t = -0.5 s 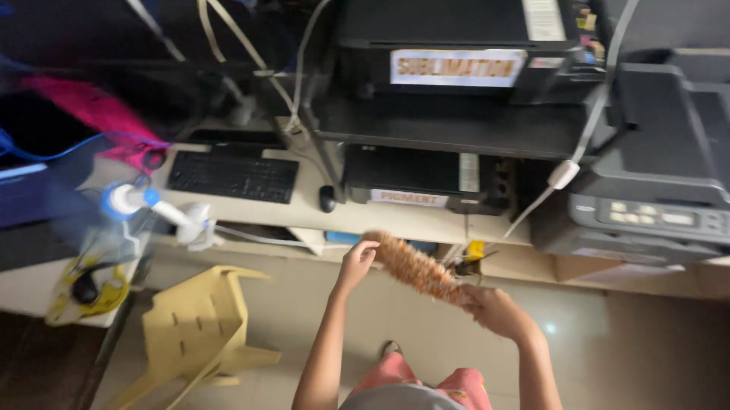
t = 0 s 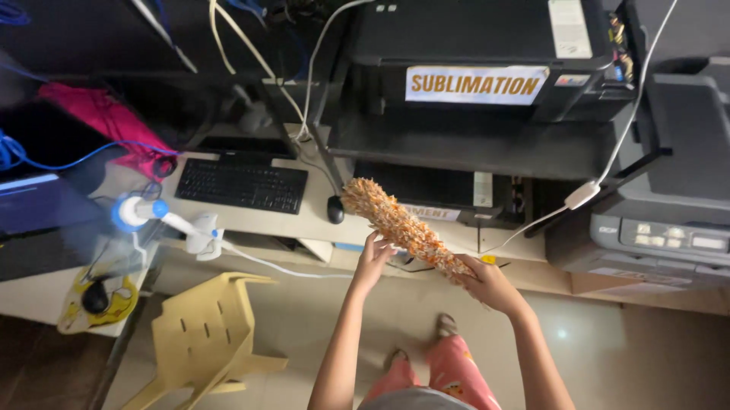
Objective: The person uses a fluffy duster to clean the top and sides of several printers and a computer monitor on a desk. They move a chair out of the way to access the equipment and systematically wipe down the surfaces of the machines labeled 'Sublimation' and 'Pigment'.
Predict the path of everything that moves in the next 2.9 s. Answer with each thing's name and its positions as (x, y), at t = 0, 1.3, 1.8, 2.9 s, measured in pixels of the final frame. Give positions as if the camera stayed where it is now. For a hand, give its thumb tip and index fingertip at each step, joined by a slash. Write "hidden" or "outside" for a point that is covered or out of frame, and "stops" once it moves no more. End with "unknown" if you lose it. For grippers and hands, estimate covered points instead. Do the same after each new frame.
orange and white fluffy duster: (408, 231) (442, 161) (442, 161) hidden
left hand: (389, 247)/(384, 230) (439, 212)/(426, 196) (487, 260)/(484, 236) outside
right hand: (456, 275)/(452, 254) (462, 203)/(452, 176) (499, 259)/(495, 227) outside

